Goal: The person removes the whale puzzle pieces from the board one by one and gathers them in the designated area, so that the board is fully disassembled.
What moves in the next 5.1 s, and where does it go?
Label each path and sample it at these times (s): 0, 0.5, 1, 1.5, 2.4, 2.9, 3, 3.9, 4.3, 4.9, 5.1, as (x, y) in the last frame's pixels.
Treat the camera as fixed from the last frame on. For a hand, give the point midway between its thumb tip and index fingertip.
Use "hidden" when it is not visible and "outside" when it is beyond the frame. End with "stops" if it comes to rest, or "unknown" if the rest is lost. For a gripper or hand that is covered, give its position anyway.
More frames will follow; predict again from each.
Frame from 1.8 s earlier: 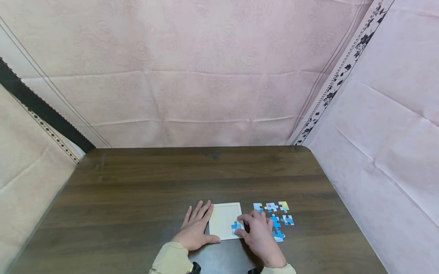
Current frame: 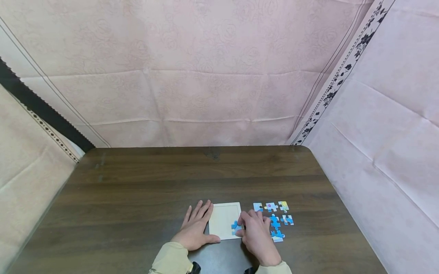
blue whale puzzle corner piece: (236, 228) (236, 228) (236, 228) (236, 227) (236, 225) (240, 224) (241, 223) (282, 221) (296, 228) (292, 235) (292, 235)
right hand: (235, 230) (236, 230) (236, 229) (237, 229) (236, 227) (240, 225) (241, 225) (283, 221) (297, 227) (293, 232) (293, 233)

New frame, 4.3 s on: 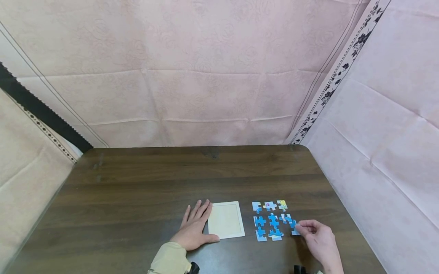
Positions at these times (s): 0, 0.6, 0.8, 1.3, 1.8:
right hand: (296, 226) (292, 230) stops

